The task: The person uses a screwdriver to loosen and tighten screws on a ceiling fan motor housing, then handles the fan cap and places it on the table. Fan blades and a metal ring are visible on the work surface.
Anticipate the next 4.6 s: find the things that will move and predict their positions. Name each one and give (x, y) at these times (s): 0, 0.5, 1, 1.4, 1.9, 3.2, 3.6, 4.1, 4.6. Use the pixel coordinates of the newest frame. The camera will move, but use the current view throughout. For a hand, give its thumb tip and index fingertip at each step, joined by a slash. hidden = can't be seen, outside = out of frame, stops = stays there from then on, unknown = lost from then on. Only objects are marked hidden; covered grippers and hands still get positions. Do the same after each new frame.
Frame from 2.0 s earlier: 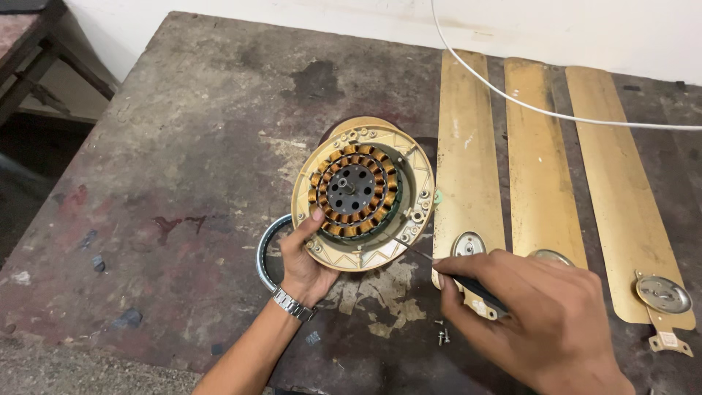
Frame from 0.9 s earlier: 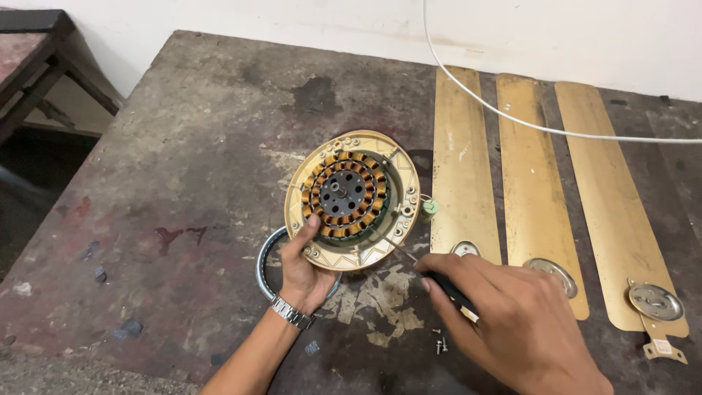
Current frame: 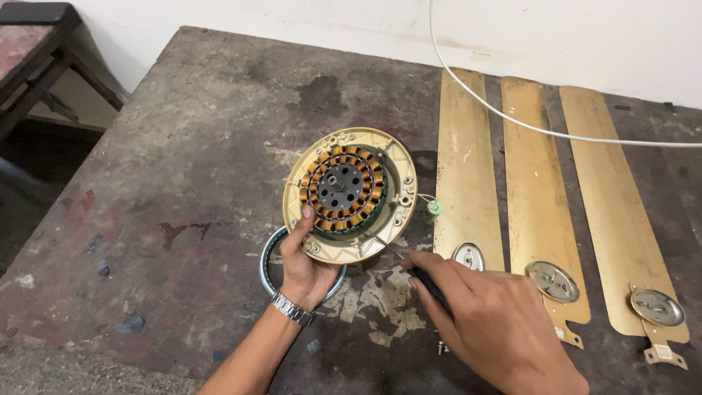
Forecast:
left hand: (310, 210)/(333, 196) (307, 213)/(334, 197) (318, 214)/(334, 198) (317, 212)/(335, 196) (316, 210)/(334, 195) (317, 208)/(336, 195) (315, 207)/(335, 194) (328, 216)/(339, 201) (319, 214)/(334, 202)

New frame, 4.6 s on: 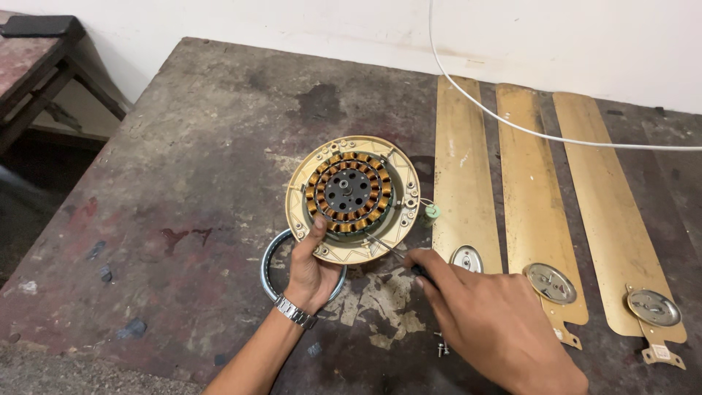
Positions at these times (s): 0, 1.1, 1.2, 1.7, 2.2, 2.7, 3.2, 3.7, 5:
black-handled screwdriver: (416, 269) (434, 262) (434, 262) (427, 272) (424, 278) (432, 267) (426, 273) stops
right hand: (422, 286)/(413, 251) (436, 281)/(431, 245) (440, 284)/(432, 245) (438, 296)/(430, 257) (433, 300)/(429, 266) (441, 289)/(436, 256) (433, 294)/(428, 256) (428, 299)/(420, 264) (428, 296)/(420, 255)

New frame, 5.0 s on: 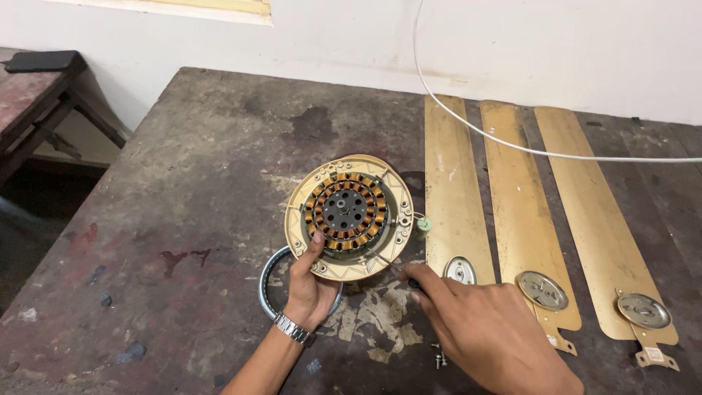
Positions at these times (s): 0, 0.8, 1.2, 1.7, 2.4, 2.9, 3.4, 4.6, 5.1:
black-handled screwdriver: (410, 281) (405, 281) (412, 280) (413, 281) (428, 275) (425, 271) (425, 276) (416, 285) (431, 271)
right hand: (419, 302)/(409, 262) (415, 301)/(402, 264) (422, 300)/(411, 261) (421, 301)/(411, 261) (440, 301)/(432, 262) (436, 294)/(423, 256) (438, 301)/(424, 259) (426, 307)/(414, 267) (442, 290)/(433, 254)

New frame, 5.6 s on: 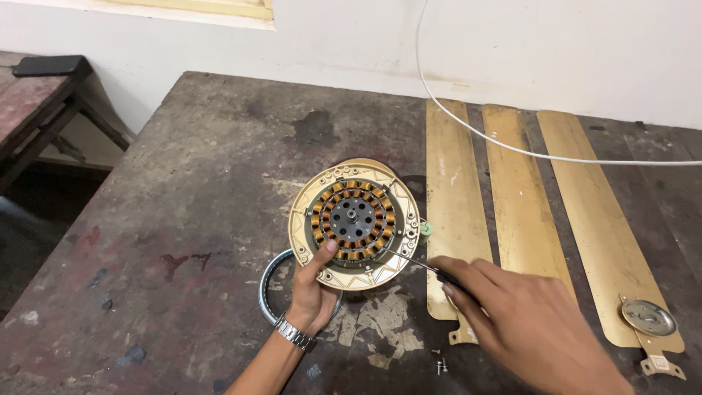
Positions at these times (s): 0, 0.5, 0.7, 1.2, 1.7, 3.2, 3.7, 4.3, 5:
gold fan motor housing with copper coils: (354, 226) (348, 229) (344, 227) (348, 240) (356, 243) (367, 239) (365, 236) (374, 248) (377, 252)
black-handled screwdriver: (441, 275) (400, 260) (394, 264) (398, 278) (393, 274) (401, 272) (403, 274) (458, 316) (477, 321)
left hand: (332, 247)/(339, 233) (346, 254)/(330, 221) (340, 255)/(327, 219) (343, 270)/(334, 225) (353, 278)/(341, 228) (354, 270)/(349, 231) (350, 267)/(348, 228) (356, 271)/(352, 234) (362, 273)/(351, 235)
right hand: (450, 294)/(439, 261) (414, 280)/(399, 242) (402, 280)/(388, 246) (408, 296)/(396, 266) (418, 303)/(389, 263) (424, 301)/(408, 269) (424, 298)/(405, 267) (461, 327)/(452, 301) (480, 329)/(479, 303)

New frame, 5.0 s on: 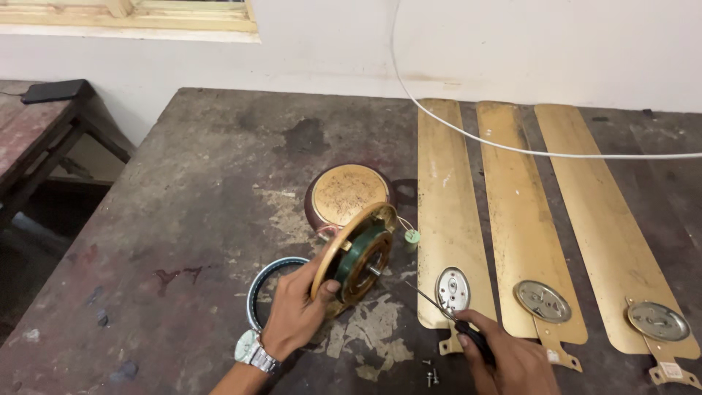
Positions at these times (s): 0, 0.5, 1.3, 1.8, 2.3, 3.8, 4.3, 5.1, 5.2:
black-handled screwdriver: (461, 326) (469, 333) (425, 306) (429, 311) (429, 311) (416, 307) (421, 321) (401, 292) (397, 285)
left hand: (337, 280)/(332, 240) (340, 279)/(333, 238) (322, 277)/(326, 239) (329, 283)/(332, 240) (331, 283)/(331, 241) (338, 283)/(337, 240) stops
right hand: (464, 335)/(463, 307) (469, 344)/(471, 318) (428, 318)/(424, 291) (432, 325)/(429, 300) (432, 325)/(428, 302) (424, 327)/(416, 300) (423, 325)/(415, 302) (404, 306)/(394, 283) (409, 301)/(404, 279)

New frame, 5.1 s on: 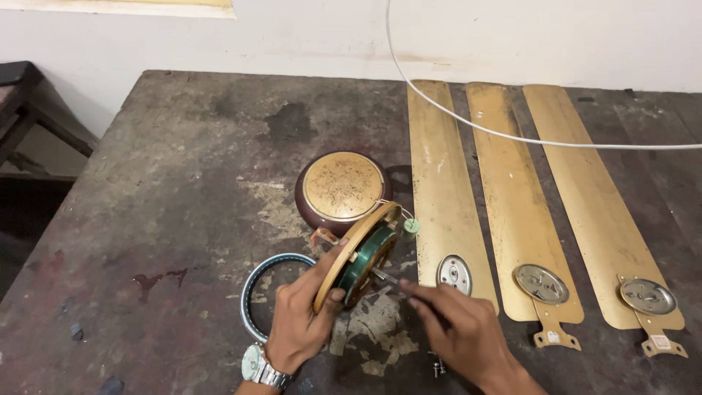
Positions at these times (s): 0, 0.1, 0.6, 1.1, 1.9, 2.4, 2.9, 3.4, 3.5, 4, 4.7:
black-handled screwdriver: (408, 291) (404, 284) (398, 308) (417, 283) (451, 312) (443, 307) (446, 288) (451, 279) (452, 273) (440, 233) (448, 231)
left hand: (343, 286)/(337, 244) (343, 284)/(338, 243) (345, 284)/(341, 238) (348, 291)/(347, 243) (347, 283)/(340, 238) (349, 289)/(342, 239) (352, 290)/(345, 235) (357, 287)/(351, 235) (360, 285)/(353, 236) (365, 282)/(352, 232) (362, 280)/(349, 231)
right hand: (412, 305)/(401, 281) (417, 300)/(411, 278) (406, 314)/(398, 294) (423, 296)/(416, 279) (445, 319)/(441, 296) (437, 314)/(433, 294) (442, 296)/(440, 277) (449, 284)/(450, 269) (452, 280)/(451, 265) (440, 239)/(438, 225) (445, 238)/(445, 226)

